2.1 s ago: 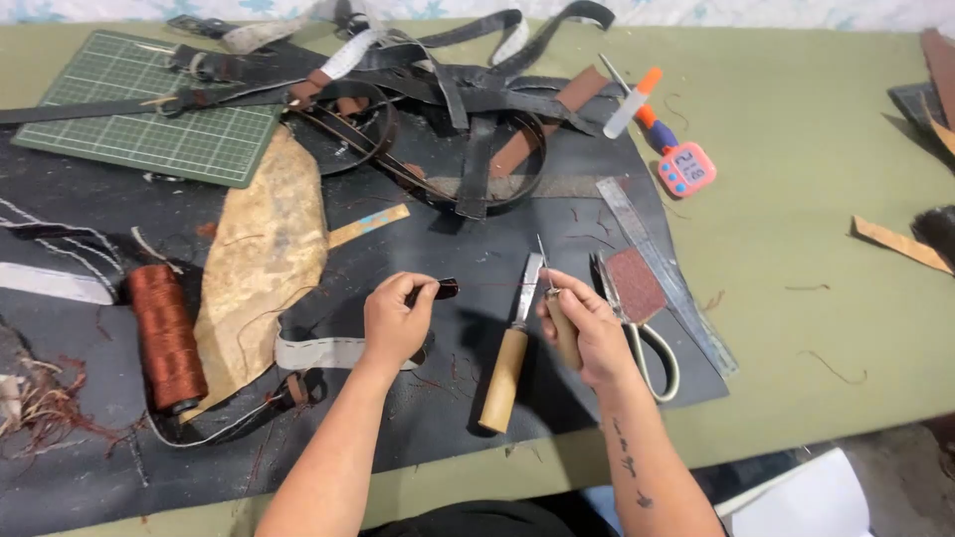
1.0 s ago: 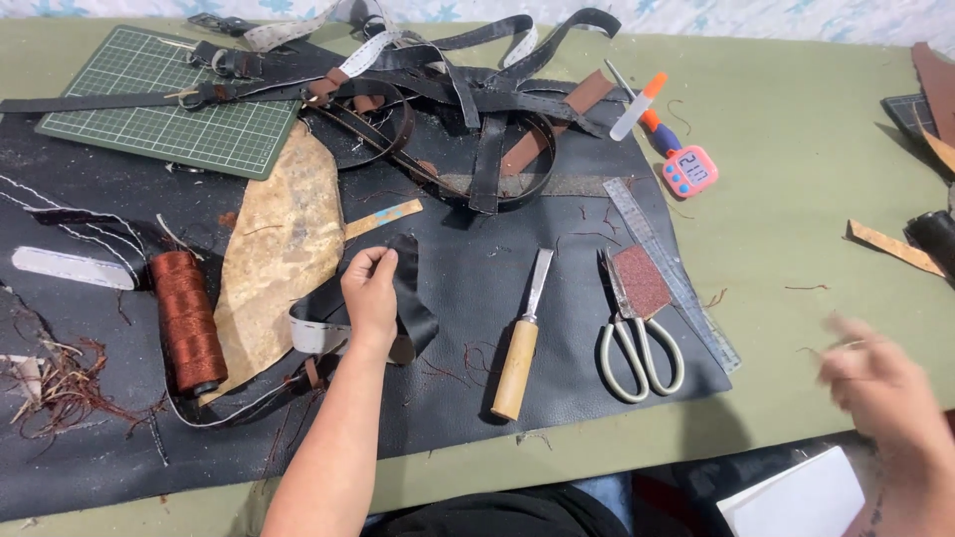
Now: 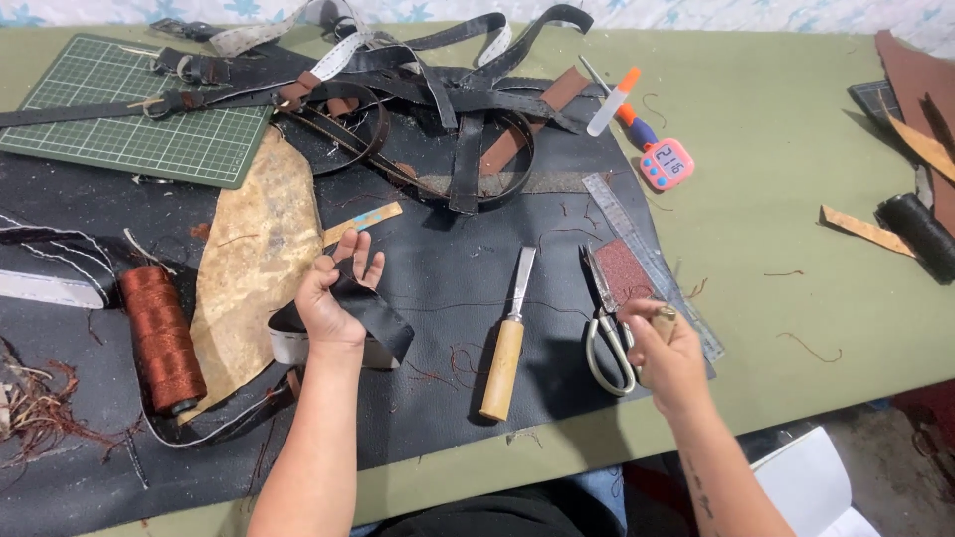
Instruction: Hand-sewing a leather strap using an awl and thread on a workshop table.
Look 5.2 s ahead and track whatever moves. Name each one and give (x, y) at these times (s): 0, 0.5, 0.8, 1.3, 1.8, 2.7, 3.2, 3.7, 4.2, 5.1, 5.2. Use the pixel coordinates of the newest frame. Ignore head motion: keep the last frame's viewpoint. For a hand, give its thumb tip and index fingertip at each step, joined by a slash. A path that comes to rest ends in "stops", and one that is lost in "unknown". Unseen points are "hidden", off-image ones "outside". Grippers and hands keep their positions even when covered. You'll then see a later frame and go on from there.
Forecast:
wooden-handled stitching awl: (664, 318) (507, 305) (451, 283) (459, 285) (460, 284) (424, 306) (424, 307) (430, 304) (439, 295) (433, 306) (433, 306)
black leather strap with stitched white backing: (295, 345) (309, 347) (307, 345) (305, 343) (304, 339) (304, 340) (304, 340) (311, 337) (315, 336) (296, 341) (296, 342)
length of thin dark sewing thread: (485, 304) (448, 307) (540, 300) (545, 302) (548, 302) (541, 300) (546, 304) (551, 301) (555, 300) (545, 303) (545, 304)
left hand: (336, 273)/(329, 281) (396, 263)/(404, 269) (403, 276)/(407, 246) (421, 294)/(426, 279) (379, 258)/(381, 250) (389, 265)/(397, 253) (386, 266)/(394, 252) (395, 260)/(398, 249) (423, 271)/(423, 264) (419, 292)/(418, 272) (419, 290)/(417, 273)
right hand: (634, 319)/(633, 304) (470, 320)/(477, 298) (424, 301)/(435, 271) (432, 305)/(434, 277) (434, 294)/(447, 257) (427, 318)/(415, 289) (426, 319)/(414, 290) (431, 314)/(419, 288) (438, 300)/(426, 279) (433, 309)/(422, 282) (435, 310)/(423, 283)

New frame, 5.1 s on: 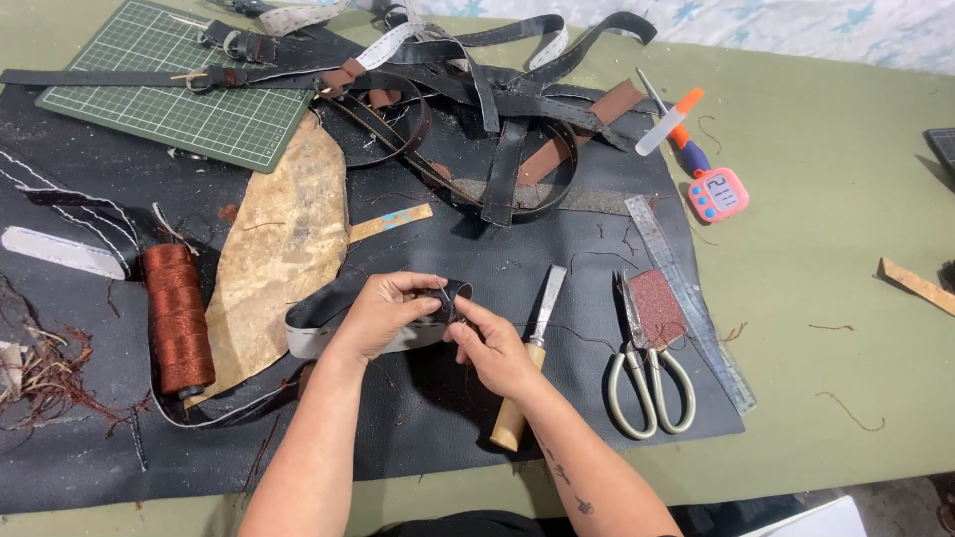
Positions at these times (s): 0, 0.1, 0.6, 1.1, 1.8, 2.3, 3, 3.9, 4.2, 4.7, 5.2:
wooden-handled stitching awl: (457, 321) (456, 321) (456, 321) (460, 313) (453, 319) (450, 324) (436, 331) (473, 313) (469, 313) (459, 317) (455, 322)
left hand: (444, 304)/(445, 284) (444, 302)/(444, 284) (433, 289)/(437, 281) (443, 298)/(443, 287) (436, 283)/(437, 288) (433, 282)/(434, 289) (432, 298)/(430, 302) (465, 296)/(459, 277) (460, 293)/(464, 289) (440, 278)/(442, 282) (422, 271)/(424, 273)
right hand: (456, 325)/(448, 294) (458, 325)/(449, 295) (457, 333)/(441, 294) (459, 319)/(446, 313) (455, 328)/(444, 305) (451, 334)/(437, 321) (433, 342)/(428, 333) (461, 316)/(450, 311) (457, 318)/(452, 318) (454, 326)/(447, 294) (445, 331)/(443, 297)

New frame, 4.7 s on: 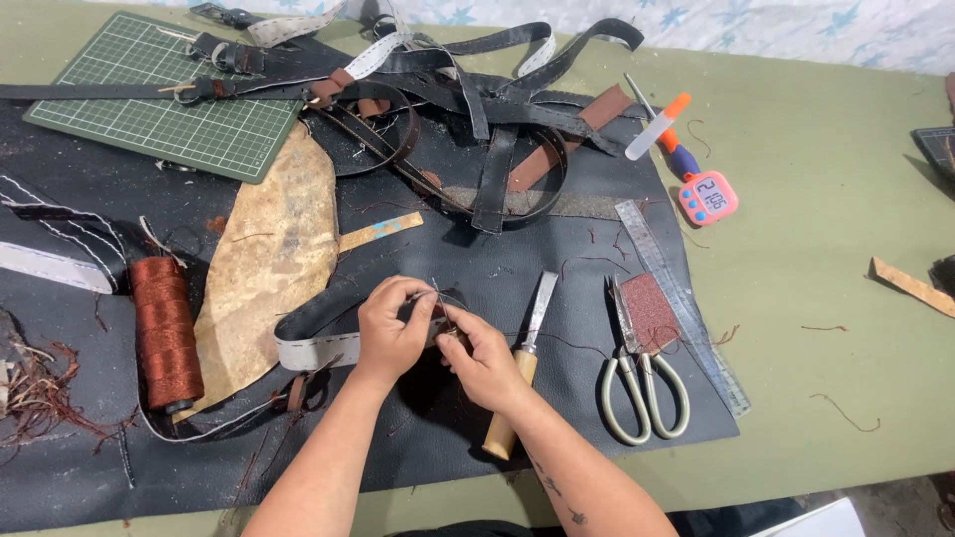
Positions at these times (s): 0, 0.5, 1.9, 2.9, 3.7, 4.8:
wooden-handled stitching awl: (449, 327) (446, 332) (449, 340) (499, 318) (867, 532) hidden
length of thin dark sewing thread: (564, 342) (564, 341) (506, 326) (465, 351) hidden (553, 457)
left hand: (429, 289)/(432, 293) (413, 281)/(414, 283) (392, 272)/(394, 278) (402, 278)/(405, 280) (382, 269)/(385, 270) (406, 286)/(429, 277)
right hand: (444, 336)/(437, 304) (435, 341)/(433, 307) (438, 352)/(436, 319) (485, 314)/(514, 265) outside/(867, 479) (505, 363)/(508, 318)

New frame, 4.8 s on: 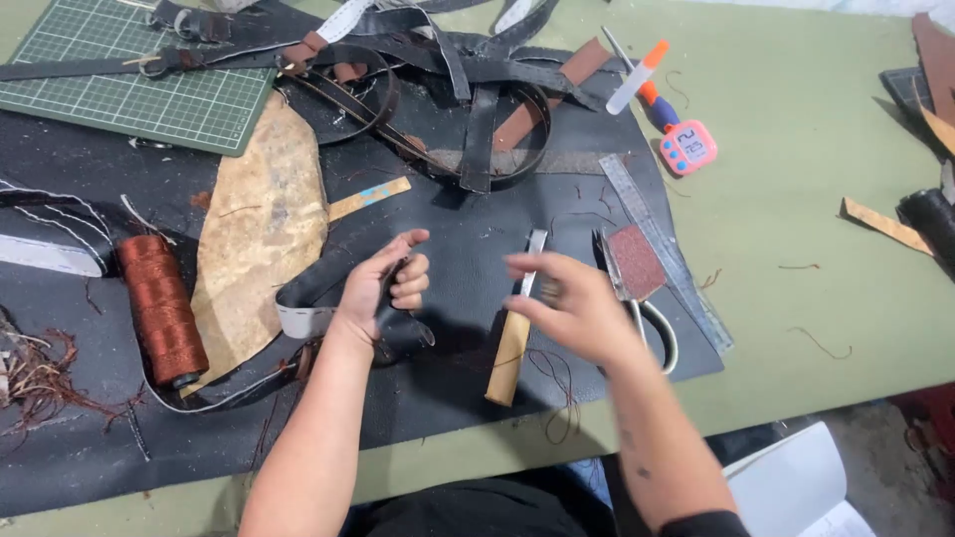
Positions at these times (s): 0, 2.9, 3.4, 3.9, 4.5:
wooden-handled stitching awl: hidden (471, 261) (472, 260) (479, 260) (501, 261)
black leather strap with stitched white backing: (309, 321) (334, 319) (337, 318) (342, 317) (348, 322)
length of thin dark sewing thread: (555, 395) (459, 349) stops
right hand: (507, 306)/(507, 263) (436, 254)/(445, 256) (438, 254)/(446, 254) (442, 252)/(450, 252) (472, 244)/(479, 251)

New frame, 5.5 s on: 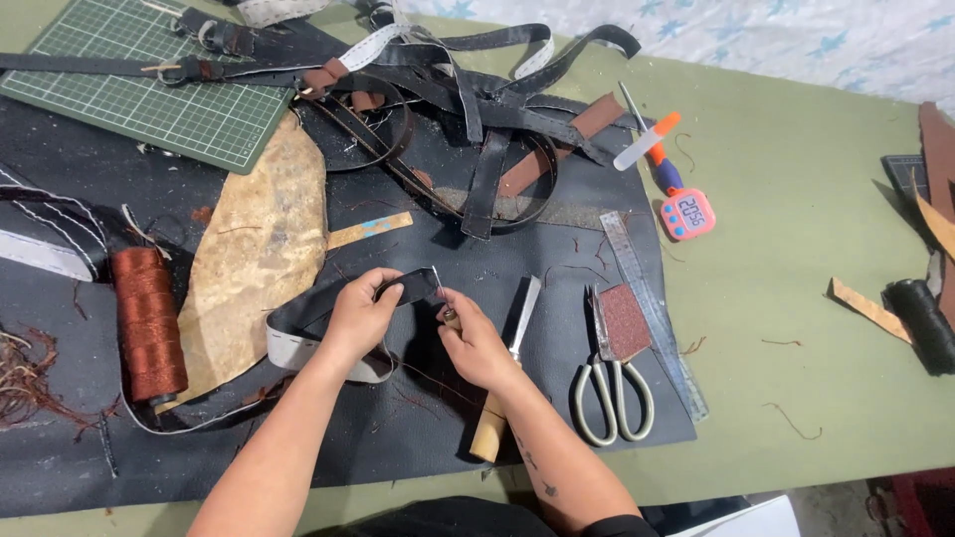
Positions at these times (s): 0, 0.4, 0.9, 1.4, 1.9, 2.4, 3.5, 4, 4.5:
wooden-handled stitching awl: (448, 315) (427, 330) (431, 328) (433, 330) (437, 330) (434, 332) (453, 317) (468, 302) (465, 308)
black leather strap with stitched white backing: (298, 351) (295, 351) (293, 349) (293, 349) (291, 347) (290, 350) (320, 356) (298, 343) (276, 350)
length of thin dark sewing thread: (433, 379) (409, 365) (405, 361) (406, 363) (410, 363) (410, 366) (444, 401) (312, 445) (353, 391)
left hand: (397, 291)/(405, 281) (388, 288)/(395, 282) (395, 292)/(397, 287) (395, 295)/(401, 288) (392, 292)/(402, 290) (394, 292)/(402, 287) (427, 322)/(432, 307) (127, 390)/(144, 369) (67, 352)/(39, 323)
right hand: (446, 328)/(439, 292) (431, 337)/(419, 303) (432, 333)/(420, 304) (432, 333)/(423, 308) (436, 331)/(424, 306) (434, 333)/(420, 308) (449, 319)/(444, 283) (465, 305)/(468, 273) (455, 317)/(475, 270)

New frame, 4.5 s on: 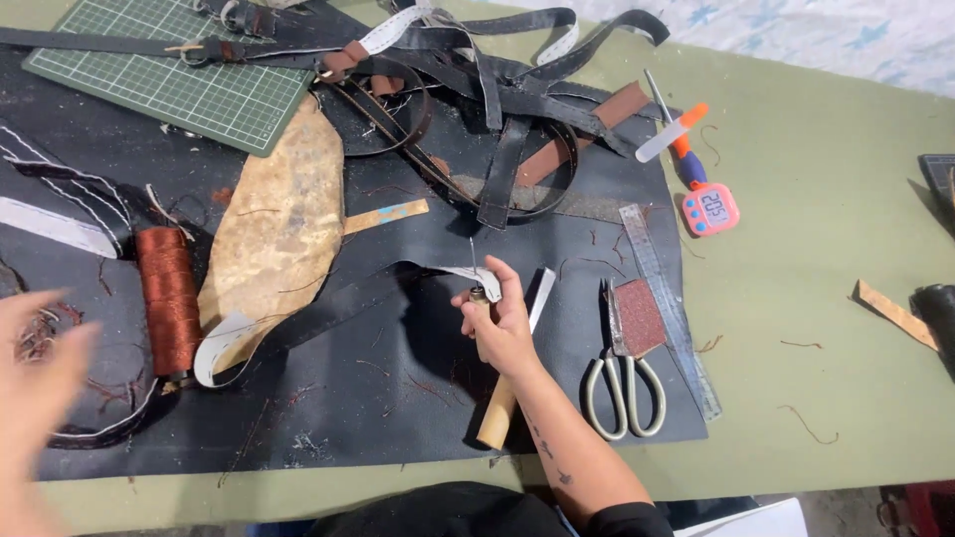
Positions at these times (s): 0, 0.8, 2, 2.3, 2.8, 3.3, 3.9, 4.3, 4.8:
wooden-handled stitching awl: (479, 297) (473, 304) (482, 300) (479, 302) (472, 307) (463, 307) (457, 312) stops
length of thin dark sewing thread: (363, 376) (439, 286) hidden hidden hidden hidden (422, 294) stops
left hand: (90, 326)/(63, 296) (450, 283)/(458, 286) (467, 286)/(470, 271) (463, 287)/(471, 282) (453, 284)/(459, 288) (441, 272)/(443, 276) (420, 264)/(420, 267) (419, 263)/(418, 266) (422, 265)/(424, 273)
right hand: (468, 305)/(490, 259) (461, 315)/(482, 271) (479, 302)/(484, 265) (475, 311)/(483, 264) (466, 317)/(484, 266) (454, 316)/(473, 266) (450, 317)/(464, 267) (453, 318)/(462, 270) (455, 321)/(452, 272)

